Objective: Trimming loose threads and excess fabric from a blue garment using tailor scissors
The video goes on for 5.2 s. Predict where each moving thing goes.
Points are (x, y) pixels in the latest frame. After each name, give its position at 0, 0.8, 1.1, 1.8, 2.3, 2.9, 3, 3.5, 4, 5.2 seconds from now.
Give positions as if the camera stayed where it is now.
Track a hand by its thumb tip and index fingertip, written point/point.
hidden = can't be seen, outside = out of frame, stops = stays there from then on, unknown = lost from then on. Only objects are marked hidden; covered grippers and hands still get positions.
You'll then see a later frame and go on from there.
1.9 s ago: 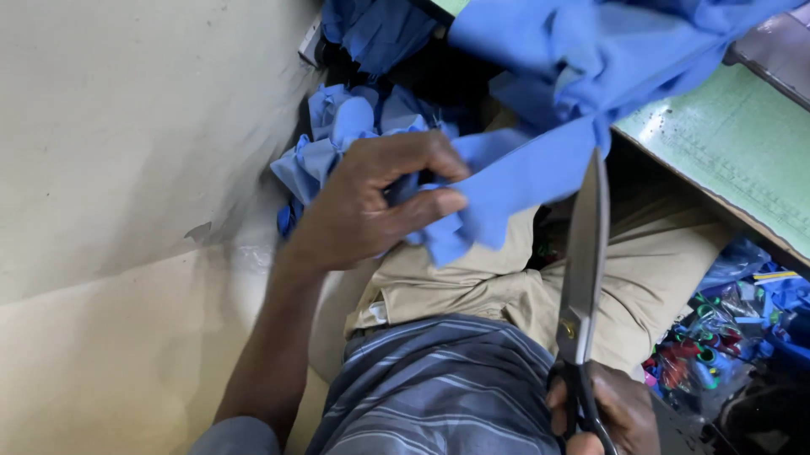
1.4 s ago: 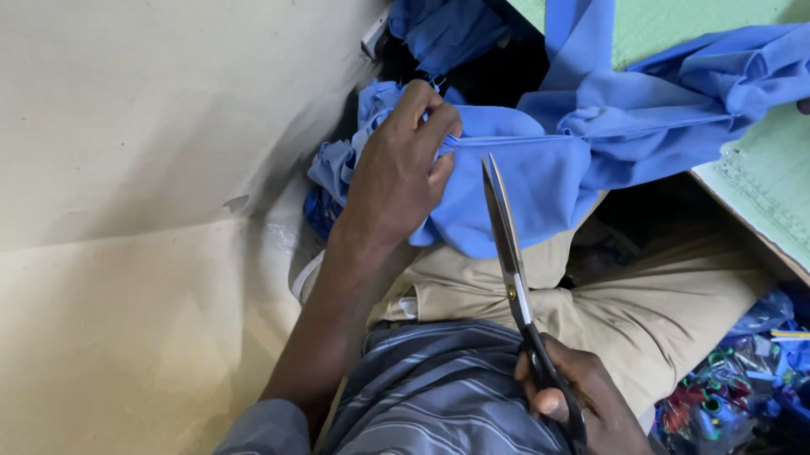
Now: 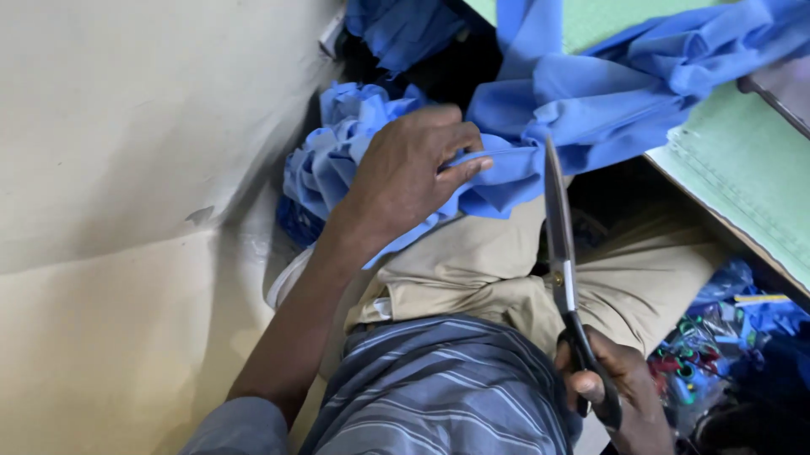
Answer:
black-handled tailor scissors: (563, 281) (541, 297) (539, 304) (573, 304) (526, 291) (534, 258) (537, 257) (542, 262) (571, 276) (534, 293)
blue garment: (595, 104) (618, 98) (599, 97) (613, 90) (546, 87) (539, 85) (540, 84) (539, 90) (584, 82) (572, 91)
left hand: (487, 163)/(466, 159) (521, 151)/(509, 172) (518, 166)/(504, 187) (562, 147)/(549, 122) (421, 137)/(446, 151) (436, 130)/(438, 146) (437, 131)/(441, 142) (423, 136)/(431, 140) (490, 148)/(478, 138) (501, 156)/(492, 179)
right hand: (581, 377)/(559, 370) (590, 397)/(525, 383) (572, 406)/(534, 400) (593, 407)/(556, 398) (556, 402)/(522, 367) (543, 361)/(555, 347) (546, 364)/(558, 345) (555, 362)/(567, 351) (586, 371)/(563, 369) (572, 398)/(526, 383)

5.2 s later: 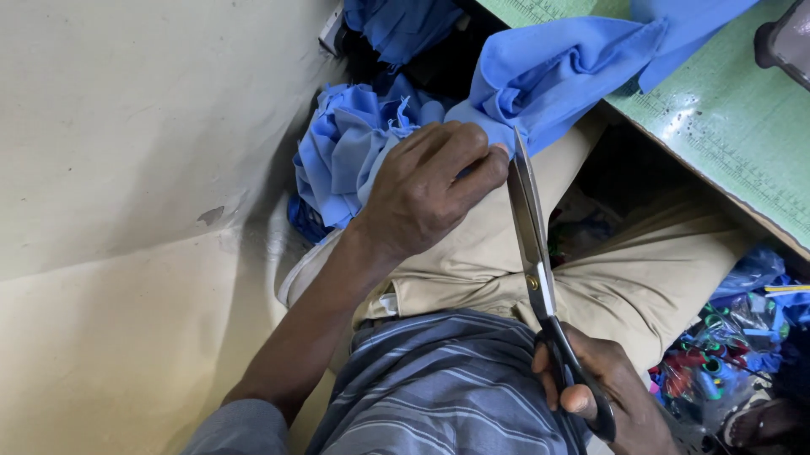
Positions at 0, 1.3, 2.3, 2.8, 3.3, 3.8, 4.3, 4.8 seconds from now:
black-handled tailor scissors: (539, 283) (620, 292) (497, 246) (525, 246) (554, 261) (554, 264) (546, 271) (534, 262)
blue garment: (570, 70) (651, 110) (515, 69) (529, 80) (549, 79) (560, 81) (598, 68) (591, 63)
left hand: (498, 142)/(488, 165) (533, 265)/(523, 253) (373, 123)/(382, 139) (405, 115)/(401, 126) (415, 140)/(410, 128) (454, 184)/(460, 128) (515, 121)/(504, 100) (496, 119)/(493, 133)
right hand: (577, 390)/(533, 375) (628, 397)/(580, 376) (522, 361)/(521, 333) (539, 345)/(566, 333) (575, 353)/(566, 357) (566, 353)/(555, 363) (557, 362)/(539, 361) (558, 364)/(520, 347)

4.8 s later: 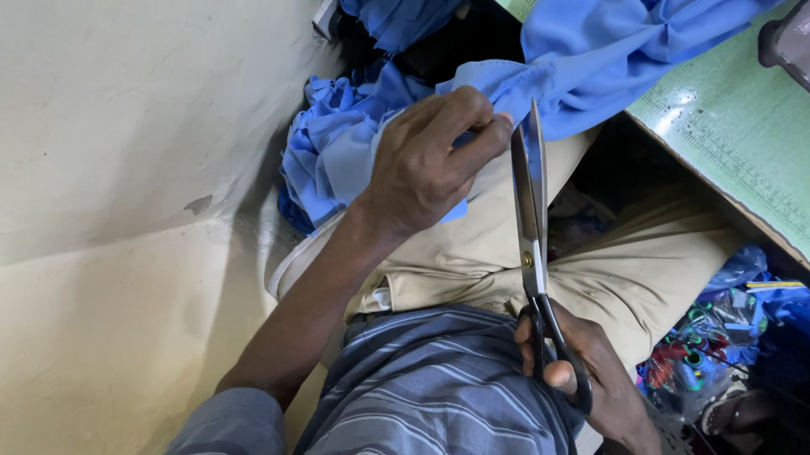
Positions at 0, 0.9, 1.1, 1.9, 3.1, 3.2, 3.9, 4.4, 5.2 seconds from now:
black-handled tailor scissors: (533, 260) (544, 255) (543, 259) (653, 280) (654, 175) (670, 170) (486, 269) (490, 244) (510, 235)
blue garment: (601, 57) (604, 50) (609, 49) (626, 104) (603, 95) (601, 94) (599, 88) (549, 90) (548, 93)
left hand: (500, 112)/(497, 127) (486, 102)/(496, 132) (505, 111)/(497, 114) (538, 203)/(537, 210) (393, 156)/(391, 146) (389, 150)/(384, 145) (373, 116)/(388, 104) (371, 99)/(378, 116) (373, 99)/(382, 101)
right hand: (557, 364)/(516, 345) (543, 352)/(544, 350) (542, 355)/(543, 356) (647, 392)/(595, 361) (670, 255)/(608, 259) (694, 232)/(625, 249) (519, 364)/(496, 354) (522, 348)/(511, 325) (524, 333)/(538, 317)

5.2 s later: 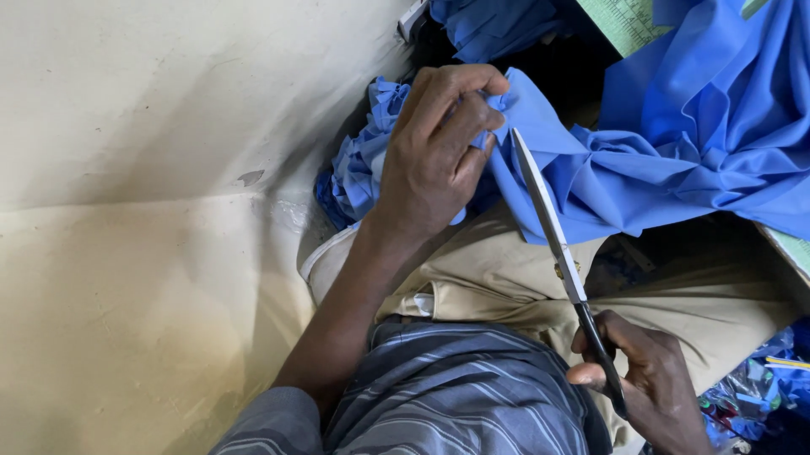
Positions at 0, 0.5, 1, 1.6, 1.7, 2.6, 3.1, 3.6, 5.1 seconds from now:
black-handled tailor scissors: (568, 270) (594, 302) (571, 310) (568, 312) (568, 311) (583, 305) (588, 287) (593, 282) (659, 282)
blue garment: (671, 145) (705, 158) (726, 165) (719, 149) (717, 147) (701, 144) (691, 124) (682, 116) (723, 106)
left hand: (477, 116)/(493, 121) (528, 166)/(517, 152) (559, 178)/(561, 166) (576, 168)/(565, 177) (575, 168)/(562, 183) (548, 175)/(557, 154) (521, 137)/(535, 169) (535, 142)/(538, 158) (640, 225)/(624, 216)
right hand: (571, 371)/(582, 358) (603, 392)/(575, 392) (609, 410)/(551, 396) (594, 416)/(546, 398) (590, 419)/(546, 400) (600, 396)/(558, 389) (615, 402)/(588, 378) (608, 384)/(597, 375) (626, 358)/(598, 345)

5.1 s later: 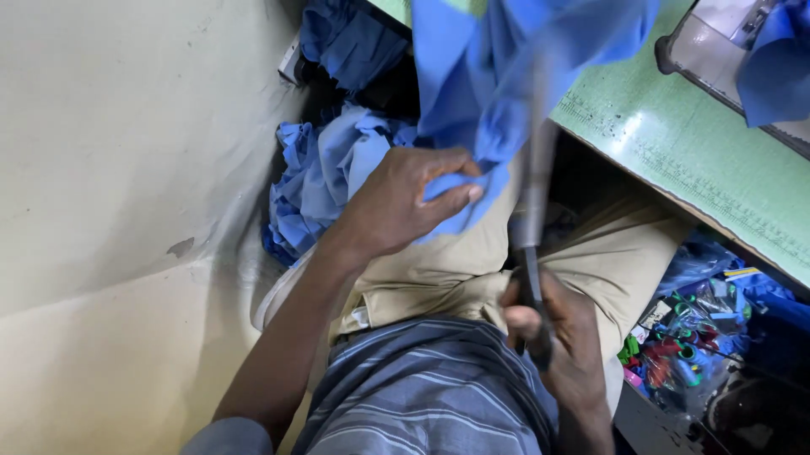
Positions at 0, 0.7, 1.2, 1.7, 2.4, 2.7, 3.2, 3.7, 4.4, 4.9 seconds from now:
black-handled tailor scissors: (528, 234) (471, 311) (466, 286) (472, 286) (480, 257) (462, 266) (462, 267) (493, 248) (500, 267) (504, 263)
blue garment: (506, 76) (493, 97) (475, 87) (473, 90) (481, 82) (451, 88) (435, 78) (420, 77) (449, 81) (471, 74)
left hand: (483, 190)/(479, 187) (419, 191)/(412, 171) (398, 157)/(395, 186) (395, 159)/(398, 172) (435, 152)/(423, 146) (413, 164)/(399, 156) (369, 151)/(376, 156) (357, 149)/(363, 167) (422, 170)/(412, 149) (462, 139)/(452, 118)
right hand: (513, 309)/(505, 306) (515, 394)/(484, 401) (510, 373)/(478, 381) (500, 368)/(497, 380) (488, 327)/(492, 334) (487, 340)/(494, 351) (495, 347)/(486, 346) (521, 335)/(534, 319) (526, 347)/(521, 349) (527, 343)/(502, 344)

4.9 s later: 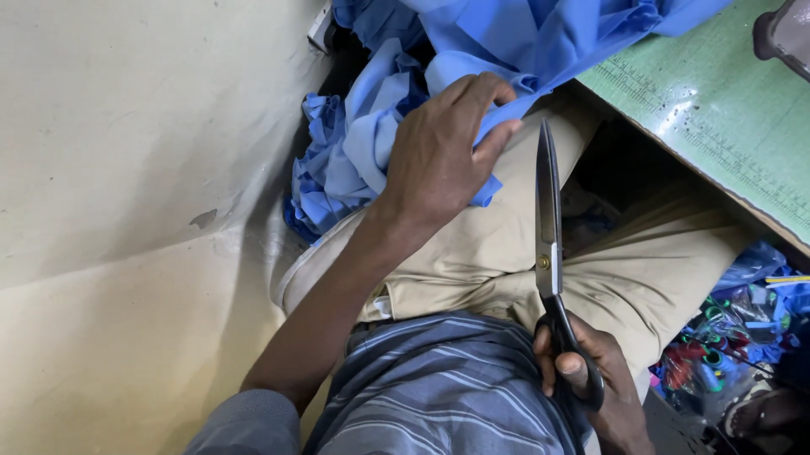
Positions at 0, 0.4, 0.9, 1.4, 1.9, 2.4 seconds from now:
black-handled tailor scissors: (548, 265) (525, 272) (525, 271) (550, 277) (576, 280) (506, 286)
blue garment: (538, 48) (523, 60) (507, 60) (525, 55) (559, 57) (566, 62)
left hand: (517, 125)/(509, 100) (482, 125)/(477, 152) (472, 131)/(463, 155) (471, 122)/(486, 114) (493, 164)/(495, 151) (426, 161)/(439, 142)
right hand: (570, 356)/(536, 350) (564, 368)/(517, 361) (542, 360)/(537, 365) (570, 374)/(541, 367) (586, 376)/(553, 366) (521, 378)/(518, 376)

